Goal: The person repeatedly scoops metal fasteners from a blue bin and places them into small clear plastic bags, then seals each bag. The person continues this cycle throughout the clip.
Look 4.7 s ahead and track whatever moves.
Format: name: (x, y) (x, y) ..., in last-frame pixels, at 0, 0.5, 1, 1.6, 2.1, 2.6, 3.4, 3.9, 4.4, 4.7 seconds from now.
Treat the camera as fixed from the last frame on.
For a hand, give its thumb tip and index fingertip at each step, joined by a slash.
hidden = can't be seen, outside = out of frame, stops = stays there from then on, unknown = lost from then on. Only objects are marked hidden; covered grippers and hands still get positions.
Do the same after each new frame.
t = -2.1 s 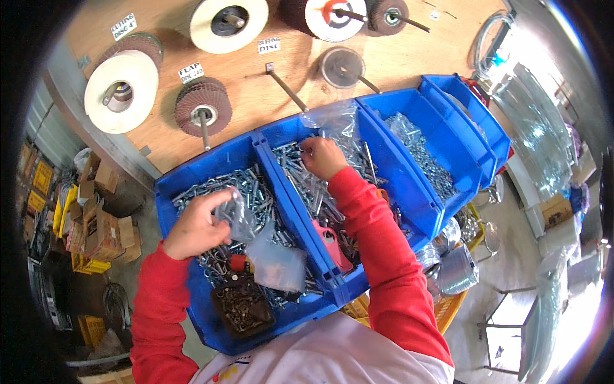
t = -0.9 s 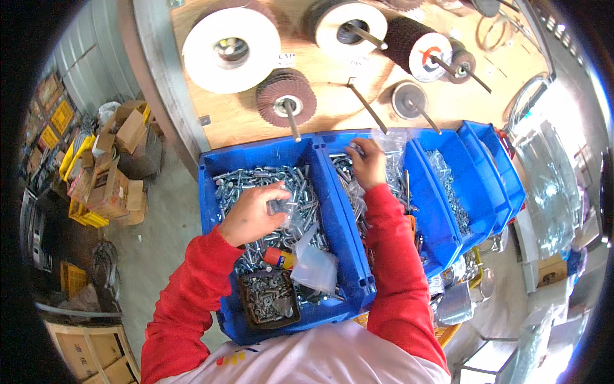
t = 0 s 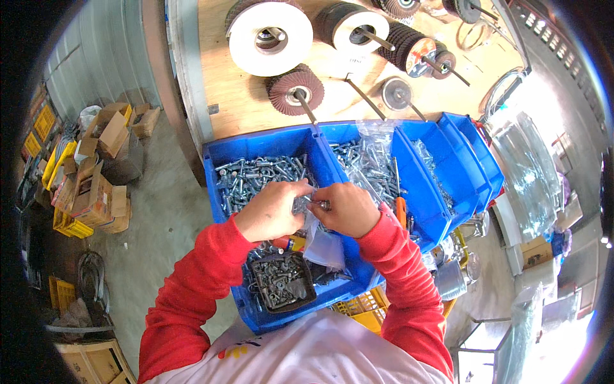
small clear plastic bag: (303, 206) (307, 201) (306, 202) (279, 203) (268, 191) (265, 194) (260, 200) stops
handful of silver bolts: (321, 204) (327, 180) hidden hidden hidden hidden hidden hidden hidden hidden
left hand: (302, 215)/(312, 192) (300, 210)/(313, 191) (295, 210)/(309, 188) (263, 202)/(280, 181) (268, 181)/(266, 166) (278, 176)/(279, 161) (245, 190)/(254, 171) (247, 195)/(260, 179) (243, 192)/(252, 175) (244, 194)/(252, 176)
right hand: (313, 207)/(316, 202) (311, 167)/(311, 164) (324, 162)/(323, 157) (434, 192)/(436, 192) (410, 183)/(412, 177) (416, 182)/(415, 181) (430, 189)/(430, 190) (413, 200)/(413, 195) (415, 203)/(416, 202) (451, 193)/(447, 194)

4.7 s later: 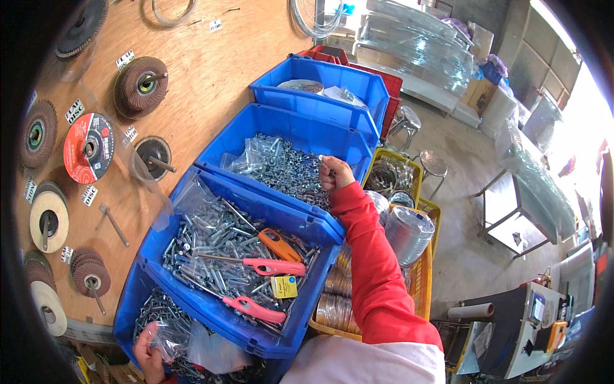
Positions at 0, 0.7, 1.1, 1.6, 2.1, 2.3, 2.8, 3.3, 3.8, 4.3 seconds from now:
small clear plastic bag: (172, 340) (173, 339) (175, 339) (183, 328) (191, 324) (193, 324) (184, 326) (183, 325) (183, 332) (186, 320)
handful of small metal nuts: (326, 165) (319, 190) (322, 165) (170, 324) hidden hidden hidden hidden hidden hidden
left hand: (156, 348)/(151, 326) (157, 348)/(153, 327) (163, 349)/(159, 325) (182, 341)/(179, 316) (184, 336)/(179, 310) (186, 335)/(183, 315) (181, 340)/(174, 311) (180, 340)/(173, 311) (181, 341)/(177, 318) (200, 344)/(195, 342)
right hand: (323, 158)/(320, 164) (312, 195)/(317, 190) (316, 168)/(317, 169) (171, 328)/(169, 320) (146, 314)/(150, 307) (146, 316)/(149, 310) (170, 304)/(173, 301) (223, 316)/(223, 307) (174, 330)/(167, 327) (178, 309)/(186, 301)

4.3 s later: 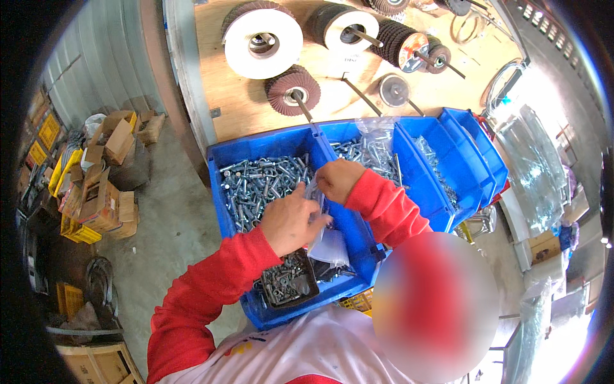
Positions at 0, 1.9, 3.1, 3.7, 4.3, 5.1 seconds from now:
small clear plastic bag: (314, 197) (340, 216) (370, 152) stops
stack of clear plastic bags: (329, 247) (329, 247) (329, 247) (324, 247) (339, 253) (320, 257)
small clear plastic bag: hidden hidden hidden (321, 242) (294, 214) (295, 219)
left hand: (322, 221)/(311, 217) (336, 205)/(328, 204) (369, 155)/(346, 161) (322, 237)/(312, 239) (265, 176)/(268, 185) (247, 202)/(261, 220)
right hand: (320, 184)/(325, 185) (366, 200)/(364, 201) (400, 149)/(406, 145) (326, 261)/(344, 233) (342, 267)/(348, 265) (332, 272)/(317, 228)

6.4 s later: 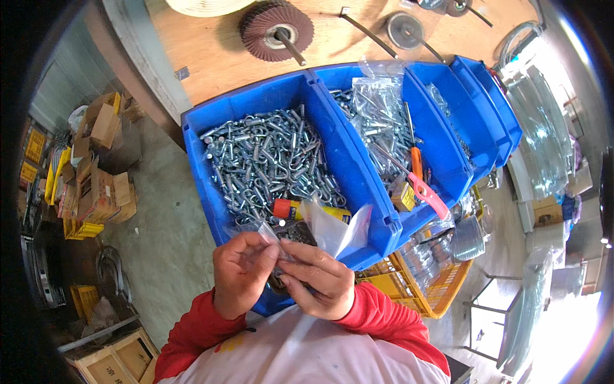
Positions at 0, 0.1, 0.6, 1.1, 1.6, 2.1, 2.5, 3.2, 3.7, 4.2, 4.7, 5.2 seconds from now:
small clear plastic bag: (261, 242) (261, 236) (272, 235) (305, 230) (268, 210) (249, 189) (263, 170) (247, 162) (243, 168) (258, 169) (270, 173) (293, 174)
silver eye bolt: hidden hidden hidden hidden hidden (289, 132) (270, 159) hidden hidden hidden hidden hidden
silver eye bolt: hidden hidden hidden hidden hidden hidden hidden hidden (265, 122) (257, 158) hidden hidden
left hand: (274, 250)/(273, 247) (270, 247)/(273, 246) (282, 255)/(279, 253) (284, 241)/(275, 242) (255, 217)/(269, 198) (246, 200)/(248, 179) (274, 180)/(267, 177) (243, 173)/(241, 176) (244, 172)/(242, 161) (251, 168)/(248, 135) (267, 178)/(270, 148) (282, 192)/(297, 165)
right hand: (287, 278)/(284, 265) (283, 283)/(282, 268) (290, 269)/(295, 257) (327, 230)/(333, 233) (285, 232)/(296, 233) (283, 133)/(293, 127) (273, 164)/(266, 151) (288, 176)/(278, 172) (267, 125)/(269, 118) (262, 162)/(262, 160) (269, 156)/(273, 152) (307, 173)/(303, 158)

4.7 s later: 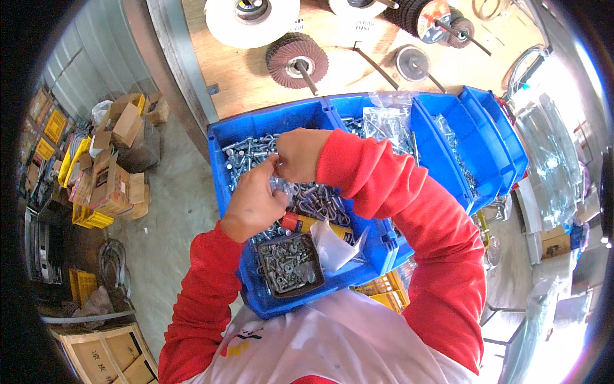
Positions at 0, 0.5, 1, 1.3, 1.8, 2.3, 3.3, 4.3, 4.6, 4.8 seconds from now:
small clear plastic bag: (282, 187) (303, 190) (305, 200) (301, 197) (288, 178) (288, 185) (299, 187) (314, 177) (316, 185) (316, 182)
handful of silver bolts: hidden hidden hidden hidden hidden hidden (354, 145) (331, 170) (347, 152) hidden
left hand: (279, 191)/(284, 165) (292, 205)/(307, 182) (298, 205)/(305, 190) (299, 207)/(308, 182) (279, 187)/(290, 161) (268, 194)/(281, 162) (281, 194)/(296, 167) (309, 191)/(322, 169) (310, 193)/(322, 170) (303, 197)/(314, 174)
right hand: (283, 172)/(287, 169) (316, 190)/(313, 177) (315, 218)/(306, 195) (304, 205)/(307, 182) (391, 151)/(393, 153) (384, 170)/(386, 161) (358, 141)/(363, 141) (327, 175)/(329, 163) (330, 154)/(324, 147) (334, 155)/(323, 147)

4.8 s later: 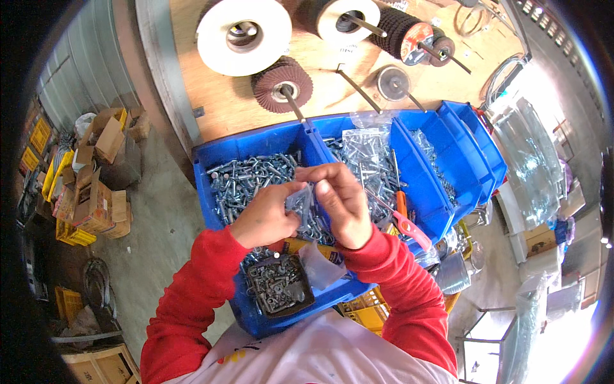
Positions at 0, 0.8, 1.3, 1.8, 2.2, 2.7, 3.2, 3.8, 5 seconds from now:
small clear plastic bag: (301, 204) (267, 207) (264, 206) (261, 206) (260, 205) (261, 206) (262, 206) (276, 202) (307, 200)
handful of small metal nuts: hidden hidden (446, 190) (441, 184) (432, 186) (420, 189) (421, 184) hidden hidden
left hand: (289, 219)/(299, 196) (248, 204)/(252, 180) (241, 206)/(253, 181) (237, 206)/(251, 180) (237, 205)/(251, 179) (236, 204)/(250, 180) (236, 204)/(250, 180) (262, 209)/(277, 183) (303, 212)/(307, 184)
right hand: (320, 180)/(309, 173) (424, 189)/(425, 187) (446, 184)/(443, 180) (438, 184)/(435, 188) (428, 183)/(428, 184) (420, 186)/(421, 186) (417, 183)/(420, 181) (451, 172)/(449, 171) (304, 158)/(298, 148)

